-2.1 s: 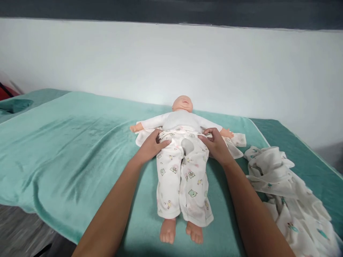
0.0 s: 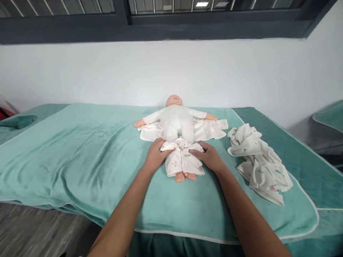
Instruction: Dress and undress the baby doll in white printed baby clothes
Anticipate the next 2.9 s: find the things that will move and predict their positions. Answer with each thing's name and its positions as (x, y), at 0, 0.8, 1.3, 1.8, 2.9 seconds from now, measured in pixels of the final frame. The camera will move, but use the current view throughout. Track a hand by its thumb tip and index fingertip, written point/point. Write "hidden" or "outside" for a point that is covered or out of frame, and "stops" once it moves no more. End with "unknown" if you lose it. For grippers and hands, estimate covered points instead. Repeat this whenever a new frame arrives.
white baby pants with pastel green and pink print: (182, 157) (183, 156) (186, 170) (185, 191) (191, 190)
left hand: (174, 147)/(168, 148) (185, 177)/(178, 152) (182, 178)/(177, 165) (160, 227)/(174, 205) unknown
right hand: (190, 150)/(196, 151) (185, 178)/(192, 158) (190, 178)/(197, 179) (209, 230)/(198, 206) unknown

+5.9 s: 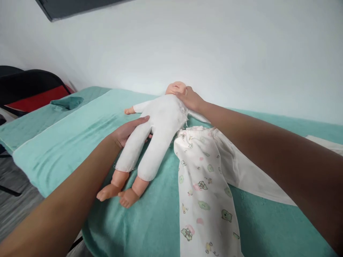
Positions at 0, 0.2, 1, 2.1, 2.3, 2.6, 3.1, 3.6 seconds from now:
baby doll with white cloth body: (162, 120) (163, 121) (168, 127) stops
white baby pants with pastel green and pink print: (204, 193) (204, 193) (222, 250) hidden hidden hidden outside hidden
white baby shirt with pastel print: (252, 175) (252, 175) (315, 190) hidden hidden hidden hidden hidden
left hand: (151, 117)/(156, 127) (151, 117)/(154, 127) (259, 222)/(245, 222) unknown

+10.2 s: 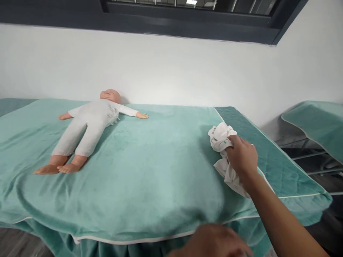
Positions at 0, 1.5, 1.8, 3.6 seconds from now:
white baby shirt with teal print: (229, 161) (167, 153) (168, 156) hidden
white baby pants with teal print: (222, 136) (204, 138) (205, 138) (222, 156)
left hand: (237, 241)/(248, 242) (181, 151)/(179, 144) (169, 152)/(174, 149) unknown
right hand: (229, 143)/(228, 138) (204, 143)/(209, 134) (205, 136)/(210, 129) (216, 141)/(213, 140)

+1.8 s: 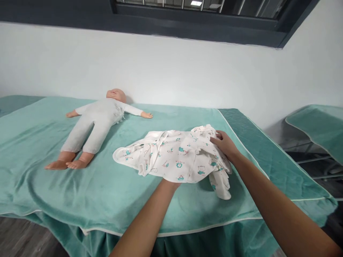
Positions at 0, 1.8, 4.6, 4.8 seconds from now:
white baby shirt with teal print: (173, 156) hidden (151, 151) (152, 151)
white baby pants with teal print: (210, 139) (227, 157) (230, 157) (230, 157)
right hand: (210, 137)/(215, 131) (220, 142)/(217, 141) (170, 156)/(170, 145) (173, 152)/(172, 151)

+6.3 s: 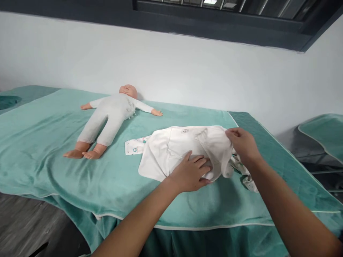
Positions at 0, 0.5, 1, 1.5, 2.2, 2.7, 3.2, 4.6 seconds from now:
white baby shirt with teal print: (182, 150) (186, 157) (183, 157) (186, 153) (180, 155) (185, 152) (186, 129) (179, 154)
left hand: (213, 182)/(212, 170) (171, 138)/(170, 131) (165, 135)/(161, 128) (164, 136)/(162, 130) (168, 133)/(165, 130) (187, 118)/(185, 117) (156, 96)/(163, 85) (172, 135)/(169, 129)
right hand: (224, 133)/(224, 134) (228, 146)/(225, 143) (201, 143)/(200, 139) (219, 125)/(215, 125) (186, 140)/(188, 133) (195, 122)/(195, 111) (234, 111)/(221, 108) (184, 135)/(186, 133)

